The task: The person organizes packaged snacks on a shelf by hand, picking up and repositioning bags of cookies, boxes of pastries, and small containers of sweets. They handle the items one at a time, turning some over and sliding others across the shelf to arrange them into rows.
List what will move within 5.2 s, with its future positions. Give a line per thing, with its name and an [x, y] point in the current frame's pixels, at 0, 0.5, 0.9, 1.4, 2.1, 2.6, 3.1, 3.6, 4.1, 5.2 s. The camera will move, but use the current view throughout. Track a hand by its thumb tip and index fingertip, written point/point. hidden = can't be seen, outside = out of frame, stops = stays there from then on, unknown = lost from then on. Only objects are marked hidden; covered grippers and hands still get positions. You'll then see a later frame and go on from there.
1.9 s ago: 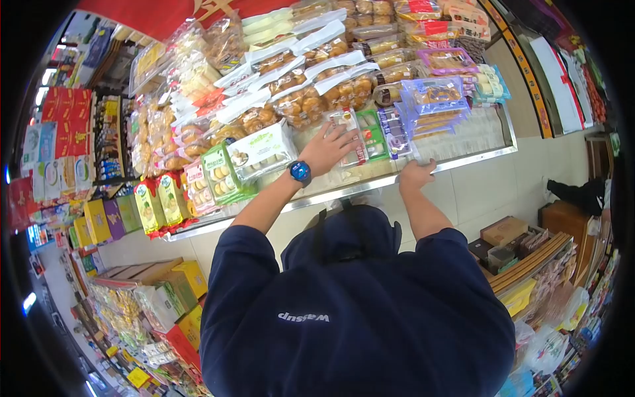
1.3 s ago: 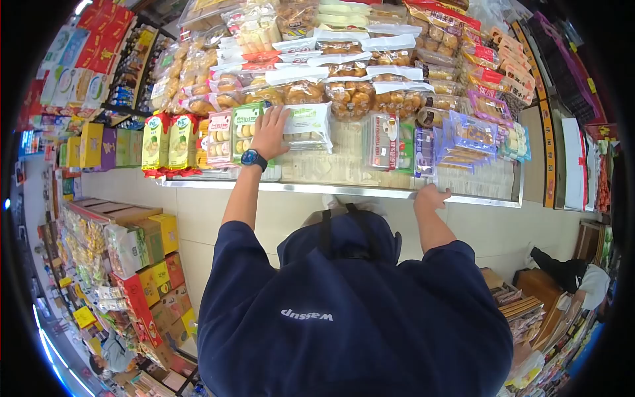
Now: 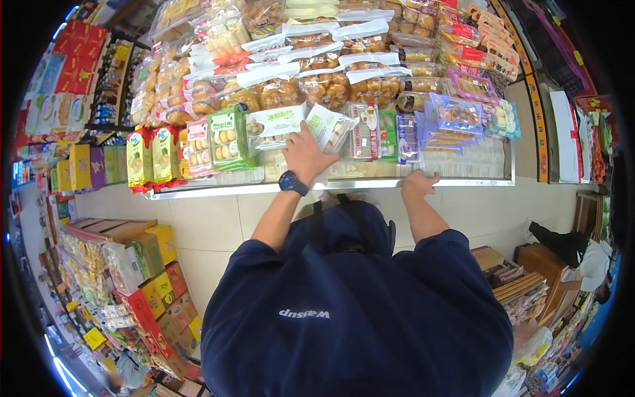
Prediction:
white and green pastry bag: [275, 126] [275, 126] [275, 126] [275, 126] [275, 126] [276, 127] [278, 126] [296, 125] [298, 125] [325, 138]
left hand: [334, 157]/[300, 123] [334, 148]/[297, 123] [340, 146]/[308, 121] [346, 148]/[316, 126] [342, 137]/[320, 121] [282, 145]/[287, 115] [281, 146]/[289, 116] [333, 140]/[301, 128] [338, 137]/[315, 126] [280, 150]/[282, 123]

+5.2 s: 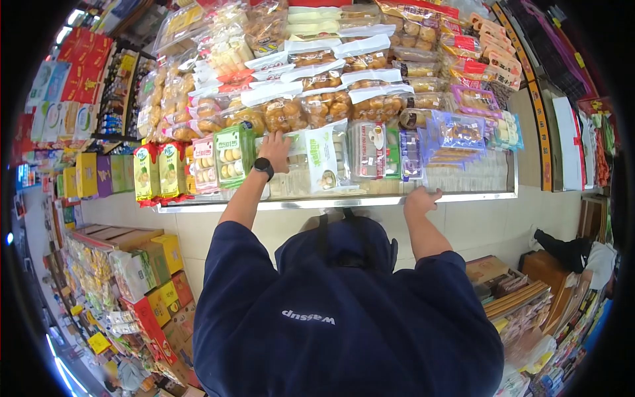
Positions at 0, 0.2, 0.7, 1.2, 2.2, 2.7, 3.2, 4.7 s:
white and green pastry bag: [284, 149] [284, 150] [283, 173] [324, 148] [332, 155] stops
left hand: [285, 168]/[287, 142] [285, 172]/[283, 147] [292, 180]/[270, 162] [345, 158]/[308, 142] [311, 131]/[325, 136] [305, 132]/[322, 136] [304, 140]/[320, 142] [189, 209]/[204, 208]
right hand: [424, 188]/[441, 191] [424, 189]/[440, 191] [424, 189]/[441, 192] [424, 189]/[440, 191] [424, 188]/[440, 191] [424, 188]/[441, 190] [398, 165]/[410, 154] [256, 168]/[263, 166]

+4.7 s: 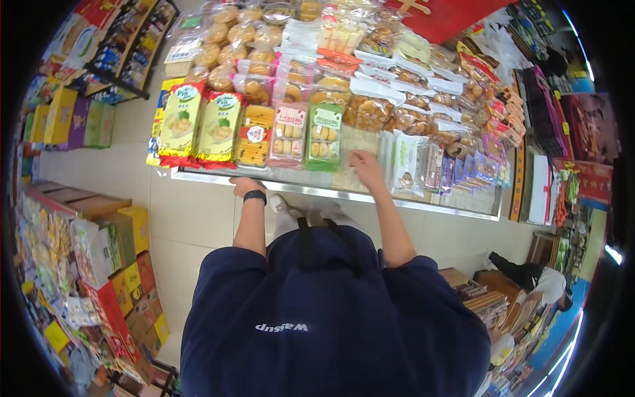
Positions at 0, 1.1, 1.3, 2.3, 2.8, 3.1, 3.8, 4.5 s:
green pastry pack: [324, 135] [372, 155] [360, 158] [368, 151] [368, 151] hidden hidden hidden
green pastry pack: hidden [319, 141] [319, 141] [320, 140] [321, 141] [360, 151] [366, 157] [367, 157]
right hand: [350, 155]/[350, 155] [378, 167]/[375, 165] [371, 167]/[370, 163] [330, 152]/[335, 150] [328, 154]/[332, 153] [367, 166]/[369, 161] [358, 175]/[378, 163] [321, 160]/[326, 160]

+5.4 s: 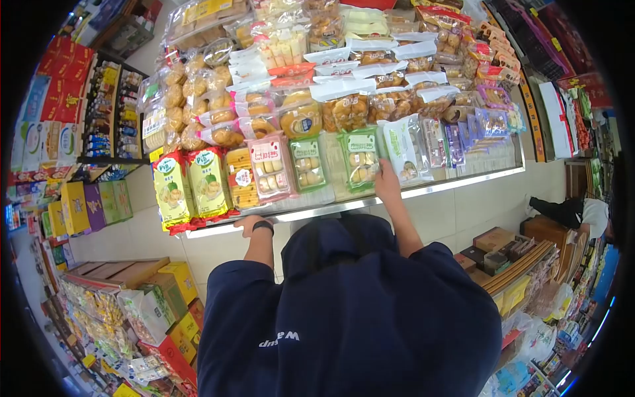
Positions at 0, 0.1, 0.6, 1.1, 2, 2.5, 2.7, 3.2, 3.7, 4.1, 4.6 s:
green pastry pack: [309, 163] [309, 163] [309, 163] [307, 163] [361, 154] [368, 156] stops
pink pastry pack: [270, 167] [270, 167] [270, 167] [270, 167] [270, 167] [270, 167] [270, 167] [270, 167] [274, 166] [326, 159] [322, 162]
right hand: [376, 172]/[382, 157] [374, 174]/[382, 157] [322, 165]/[338, 147] [317, 169]/[329, 156] [372, 161]/[373, 160] [362, 165]/[377, 141] [357, 163]/[366, 138] [320, 168]/[327, 143] [289, 172]/[293, 174] [339, 169]/[342, 171] [311, 183]/[306, 165]

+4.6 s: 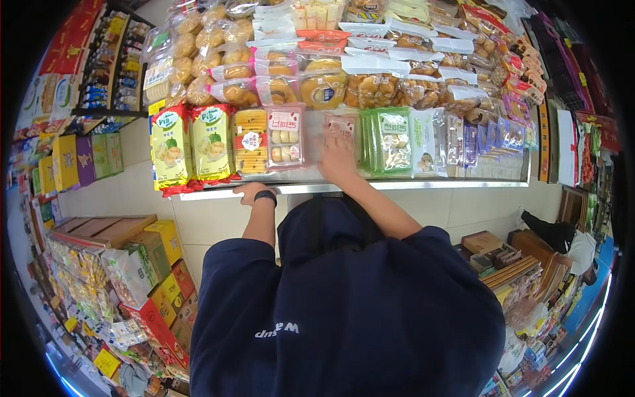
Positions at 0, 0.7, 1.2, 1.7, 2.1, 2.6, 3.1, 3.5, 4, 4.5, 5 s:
pink pastry pack: [286, 137] [286, 137] [293, 135] [346, 138] [346, 137] [347, 136] [347, 136] hidden hidden hidden hidden
pink pastry pack: hidden hidden hidden [287, 139] [287, 139] [287, 139] [295, 136] [351, 137] stops
pink pastry pack: hidden hidden hidden hidden hidden hidden hidden [287, 139] [287, 139] [287, 139] [300, 140]
right hand: [325, 157]/[323, 138] [316, 146]/[319, 136] [310, 137]/[315, 138] [358, 150]/[365, 140] [334, 159]/[336, 128] [310, 155]/[317, 136] [314, 143]/[317, 144] [368, 151]/[371, 152] [335, 150]/[334, 122] [304, 154]/[308, 139] [316, 145]/[321, 144]

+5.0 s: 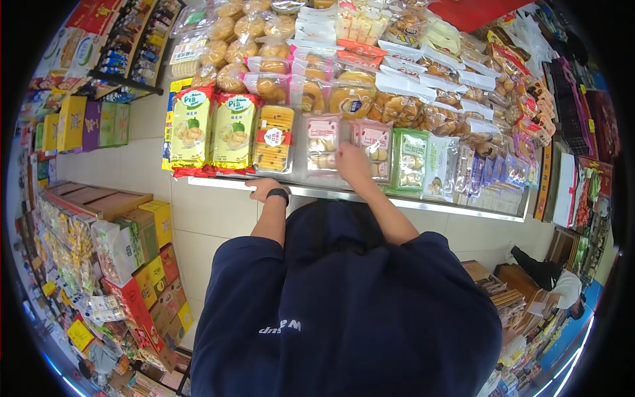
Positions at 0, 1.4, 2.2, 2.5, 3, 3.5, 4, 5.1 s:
pink pastry pack: [322, 145] [380, 152] stops
clear box of yellow cookies: [274, 138] [274, 138] [283, 141] [319, 151] [322, 149] [332, 145] [331, 150] hidden
clear box of chocolate chip cookies: hidden hidden hidden [275, 141] [275, 141] [275, 141] [273, 140] [331, 147]
right hand: [338, 152]/[342, 152] [361, 155]/[381, 136] [293, 158]/[310, 141] [327, 168]/[346, 149] [307, 174]/[303, 148] [307, 168]/[308, 148] [274, 150]/[280, 148] [307, 179]/[302, 160]

